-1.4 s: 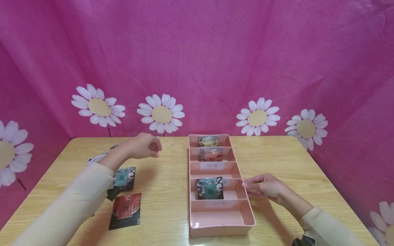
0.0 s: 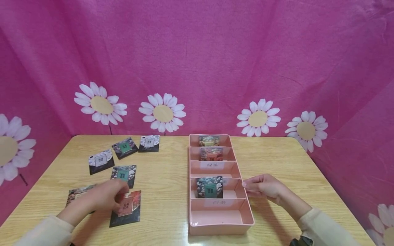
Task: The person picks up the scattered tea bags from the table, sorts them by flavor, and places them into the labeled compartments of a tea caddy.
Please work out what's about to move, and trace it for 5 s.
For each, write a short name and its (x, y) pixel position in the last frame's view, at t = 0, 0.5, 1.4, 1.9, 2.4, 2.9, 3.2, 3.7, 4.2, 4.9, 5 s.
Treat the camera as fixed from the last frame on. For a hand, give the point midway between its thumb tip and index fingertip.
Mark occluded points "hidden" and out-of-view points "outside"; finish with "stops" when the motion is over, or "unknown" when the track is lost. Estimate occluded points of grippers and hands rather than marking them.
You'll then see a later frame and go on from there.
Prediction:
red and black tea bag: (126, 208) (141, 205) (157, 194) (155, 188) (157, 181) (157, 176) (158, 172) (163, 167) (168, 160) (179, 148) (181, 146)
left hand: (132, 198) (145, 196) (159, 183) (157, 175) (157, 168) (157, 163) (158, 160) (162, 155) (168, 148) (177, 136) (178, 135)

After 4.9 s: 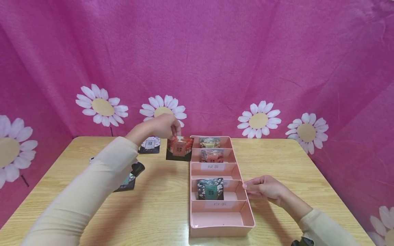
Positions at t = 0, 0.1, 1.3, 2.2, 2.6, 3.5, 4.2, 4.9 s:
red and black tea bag: (180, 149) (181, 148) (209, 144) (214, 155) stops
left hand: (177, 137) (179, 136) (208, 133) (211, 146) (212, 146) (175, 150) (143, 168) (129, 173)

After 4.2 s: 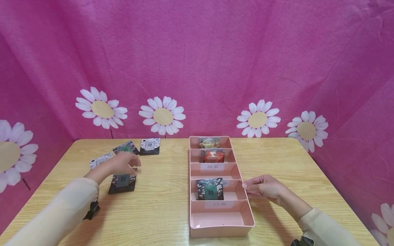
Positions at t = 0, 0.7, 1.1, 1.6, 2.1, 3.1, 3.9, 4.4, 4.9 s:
teal floral tea bag: (122, 182) (123, 180) (127, 183) (143, 187) (151, 192) (155, 194) (159, 187) (166, 180) (178, 173)
left hand: (143, 169) (129, 175) (134, 176) (149, 181) (156, 180) (160, 176) (163, 170) (171, 164) (180, 158)

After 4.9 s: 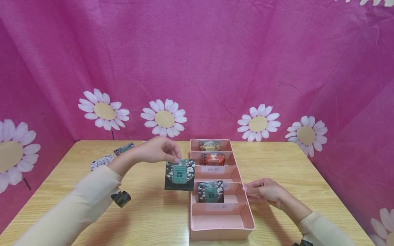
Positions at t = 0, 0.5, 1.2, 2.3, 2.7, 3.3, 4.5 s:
teal floral tea bag: (180, 175) (206, 173) (223, 188) (224, 194) stops
white and black tea bag: (151, 147) (151, 147) (151, 147) (151, 147) (151, 147) (151, 147) (155, 165)
left hand: (182, 160) (205, 159) (220, 173) (219, 177) (194, 161) (165, 148) (161, 166)

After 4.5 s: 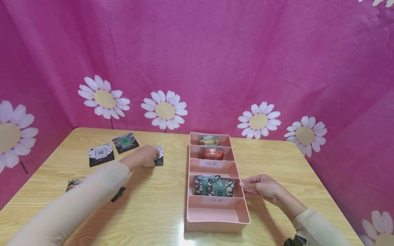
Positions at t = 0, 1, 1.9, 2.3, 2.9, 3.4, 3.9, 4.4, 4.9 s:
white and black tea bag: (155, 156) (157, 173) (159, 177) (163, 184) (164, 185) (162, 180) (169, 179) (183, 178) (201, 187)
left hand: (160, 159) (163, 172) (158, 167) (161, 170) (163, 169) (161, 164) (168, 162) (182, 161) (198, 170)

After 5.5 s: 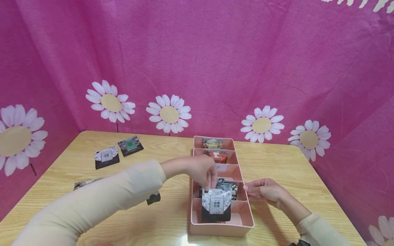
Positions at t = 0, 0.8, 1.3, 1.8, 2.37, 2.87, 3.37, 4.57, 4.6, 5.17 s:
white and black tea bag: (216, 205) (221, 214) stops
yellow and brown tea bag: (85, 184) (85, 184) (85, 184) (85, 184) (85, 184) (89, 191) (92, 197) (135, 188) (137, 188) (154, 181)
left hand: (212, 186) (216, 199) (215, 194) (181, 178) (120, 177) unknown

